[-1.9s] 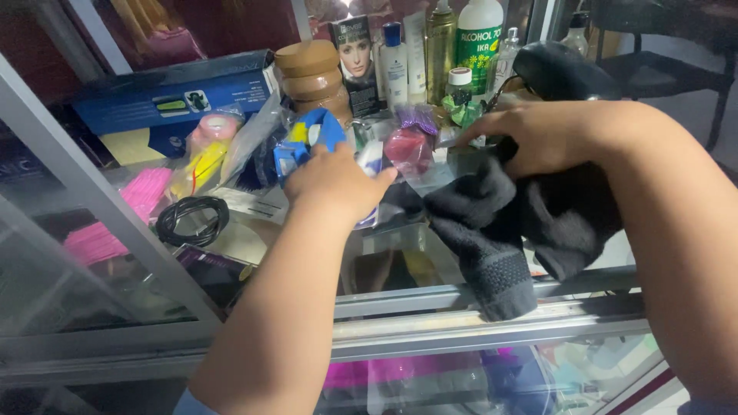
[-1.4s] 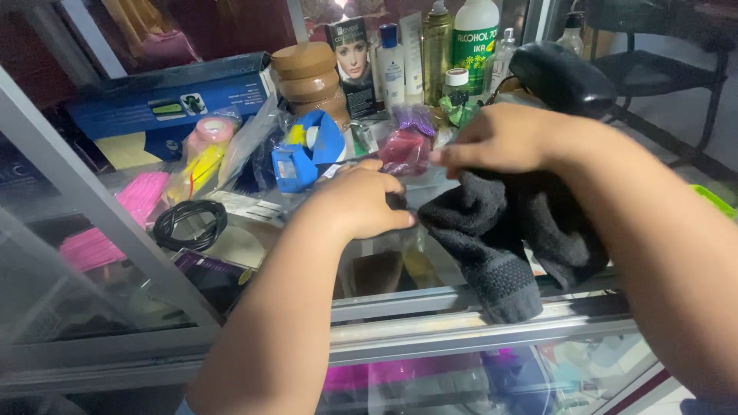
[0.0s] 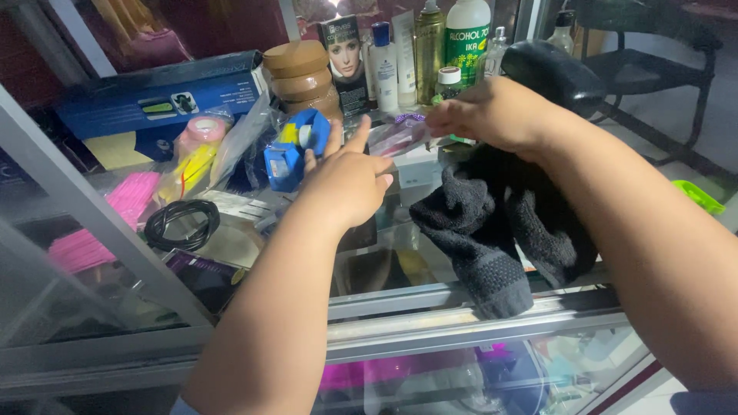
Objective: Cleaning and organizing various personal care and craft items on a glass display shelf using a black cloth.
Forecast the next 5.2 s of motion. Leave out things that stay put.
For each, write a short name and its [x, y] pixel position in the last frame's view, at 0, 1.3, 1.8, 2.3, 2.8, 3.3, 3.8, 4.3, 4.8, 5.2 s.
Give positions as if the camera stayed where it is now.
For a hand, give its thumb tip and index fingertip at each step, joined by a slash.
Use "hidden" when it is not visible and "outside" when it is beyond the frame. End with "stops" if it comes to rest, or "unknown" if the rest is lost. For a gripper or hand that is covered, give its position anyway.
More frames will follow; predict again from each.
clear Honda packet with red item: [400, 136] [421, 83] [416, 67] [414, 74] [414, 114] [423, 113] [412, 104] [350, 64] [322, 71] [308, 78]
left hand: [390, 182]/[396, 164] [321, 69]/[340, 94] [401, 130]/[384, 110] [392, 133]/[364, 119] [387, 134]/[366, 115] [401, 117]/[340, 35] [420, 142]/[396, 90] [351, 115]/[350, 40] [328, 111]/[298, 29] [366, 110]/[296, 30]
right hand: [444, 103]/[429, 120] [450, 80]/[449, 73] [462, 51]/[451, 44] [457, 87]/[486, 55] [441, 99]/[439, 24] [422, 97]/[436, 76] [441, 63]/[451, 43] [445, 59]/[469, 15] [389, 154]/[391, 140] [402, 119]/[404, 82]

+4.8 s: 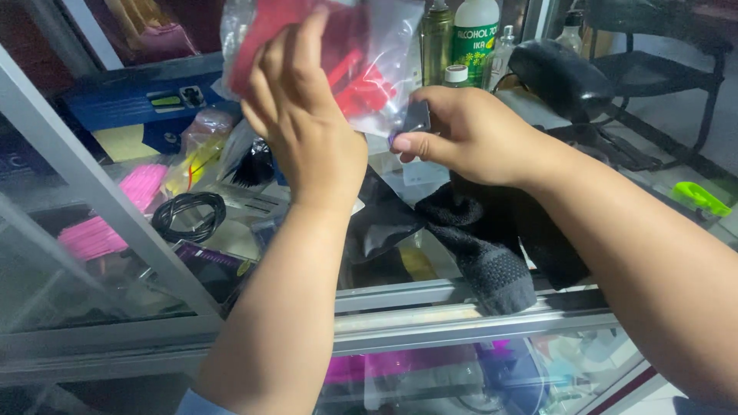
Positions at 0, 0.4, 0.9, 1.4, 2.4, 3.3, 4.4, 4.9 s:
clear Honda packet with red item: [334, 63] [321, 69] [325, 58] [377, 81] [400, 109] [405, 134] [399, 139] [374, 118]
left hand: [339, 104]/[314, 19] [377, 103]/[312, 20] [371, 105]/[385, 25] [408, 117]/[388, 58] [432, 124]/[363, 46] [392, 94]/[383, 72] [356, 72]/[372, 75] [369, 96]/[360, 84]
right hand: [399, 148]/[401, 134] [414, 113]/[417, 76] [440, 88]/[443, 43] [465, 79]/[461, 40] [412, 128]/[402, 62] [456, 68]/[452, 66] [448, 99]/[462, 103] [503, 187]/[488, 171]

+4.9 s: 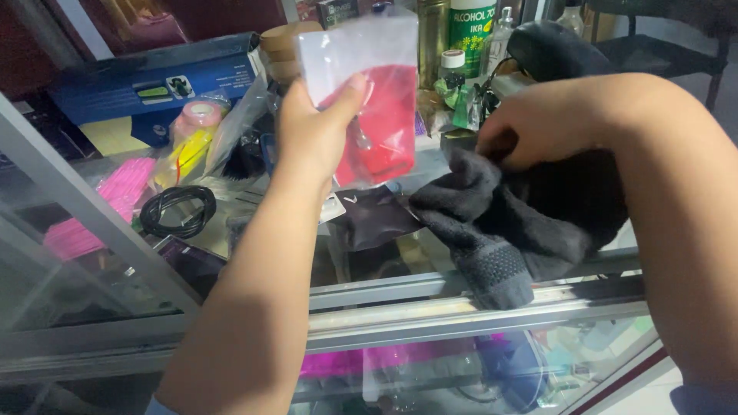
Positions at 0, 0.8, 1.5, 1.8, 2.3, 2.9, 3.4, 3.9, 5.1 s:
black cloth: [513, 219] [388, 115] [456, 167] [447, 88] [428, 165] [497, 166] [485, 154] [482, 162] [463, 170]
clear Honda packet with red item: [367, 104] [294, 63] [318, 90] [376, 126] [336, 135] [268, 111] [335, 131] [357, 140] [346, 175]
left hand: [361, 80]/[352, 68] [286, 80]/[315, 58] [252, 65]/[248, 59] [333, 70]/[368, 64] [323, 69]/[345, 65] [226, 64]/[254, 44] [288, 82]/[295, 72] [329, 92]/[300, 86] [225, 224]/[206, 168]
right hand: [503, 174]/[487, 158] [386, 154]/[349, 103] [436, 109]/[431, 84] [449, 22]/outside [391, 134]/[368, 82] [493, 141]/[469, 103] [464, 116]/[454, 53] [442, 120]/[438, 51] [421, 142]/[409, 88]

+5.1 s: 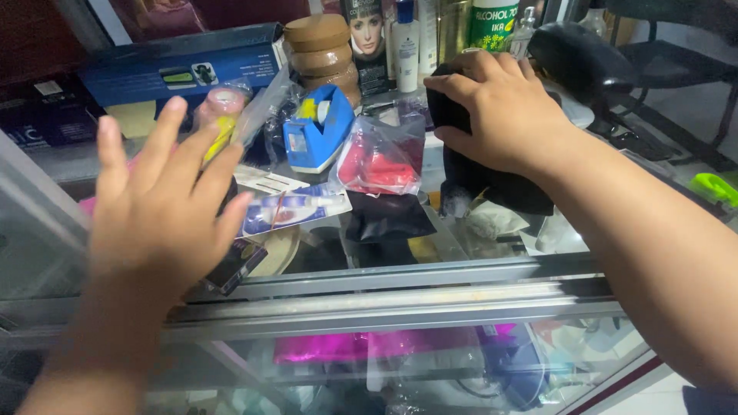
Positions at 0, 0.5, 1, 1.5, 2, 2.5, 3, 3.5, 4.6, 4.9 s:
black cloth: [484, 161] [482, 160] [486, 122] [486, 122] [486, 122] [486, 122] [486, 122] [505, 155] [435, 72] [433, 165]
clear Honda packet with red item: [378, 159] [378, 159] [378, 159] [378, 159] [372, 155] [380, 159] [388, 146] [408, 154] stops
purple and black eyelash case: [236, 265] [236, 265] [236, 265] [236, 265] [241, 263] [184, 203] [338, 137] [360, 83] [402, 147] [320, 79]
sliding glass door with metal frame: [52, 207] [66, 213] [79, 217] [97, 228] stops
right hand: [442, 135]/[433, 80] [439, 142]/[435, 86] [379, 229]/[356, 163] [377, 232]/[361, 179] [385, 209]/[381, 186] [412, 194]/[393, 156] [418, 144]/[408, 130] [455, 171]/[448, 98] [442, 111]/[417, 31] [451, 172]/[389, 135]

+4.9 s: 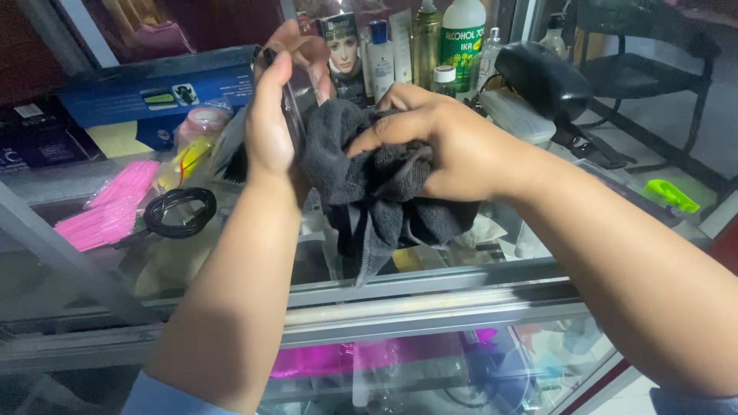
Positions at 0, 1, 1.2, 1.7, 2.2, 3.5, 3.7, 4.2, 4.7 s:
black cloth: [386, 184] [449, 114] [448, 120] [417, 186] [434, 166] [485, 102] [492, 98] [458, 146] [452, 143]
purple and black eyelash case: [283, 104] [381, 124] [381, 119] [352, 96] [379, 108] [276, 76] [261, 81] [335, 106] [160, 84]
left hand: [279, 61]/[294, 30] [365, 102]/[397, 108] [369, 88]/[386, 86] [327, 74]/[343, 69] [355, 83]/[366, 68] [245, 55]/[256, 55] [226, 55]/[240, 55] [313, 86]/[312, 77] [157, 99]/[113, 80]
right hand: [418, 188]/[355, 154] [447, 98]/[439, 37] [427, 100]/[423, 32] [407, 177]/[380, 130] [423, 134]/[402, 85] [492, 77]/[489, 46] [505, 55]/[516, 23] [439, 125]/[439, 39] [435, 129]/[427, 47]

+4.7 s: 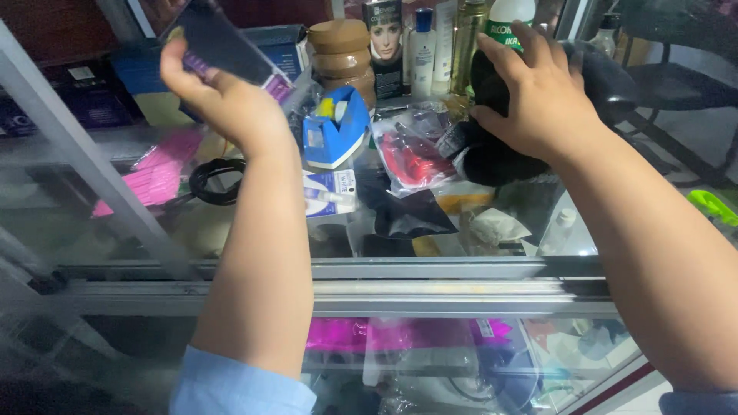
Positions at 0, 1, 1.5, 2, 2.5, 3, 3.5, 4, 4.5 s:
black cloth: [502, 133] [502, 140] [505, 137] [502, 135] [508, 118] [497, 93] [456, 96] [491, 161] [451, 146]
purple and black eyelash case: [225, 52] [166, 173] stops
blue tape dispenser: [336, 127] [336, 127] [336, 127] [375, 108] [373, 78] [436, 100] [447, 105] [446, 111] [415, 110]
left hand: [213, 68]/[177, 46] [243, 78]/[158, 73] [359, 155]/[307, 144] [349, 131]/[296, 109] [335, 63]/[297, 39] [313, 29]/outside [354, 36]/[378, 12] [373, 35]/[398, 19] [361, 38]/[381, 21]
right hand: [480, 119]/[484, 35] [475, 118]/[490, 52] [472, 124]/[496, 58] [493, 144]/[489, 90] [518, 95]/[517, 53] [530, 75]/[536, 46] [459, 149]/[421, 126] [476, 123]/[467, 92] [458, 154]/[424, 114]

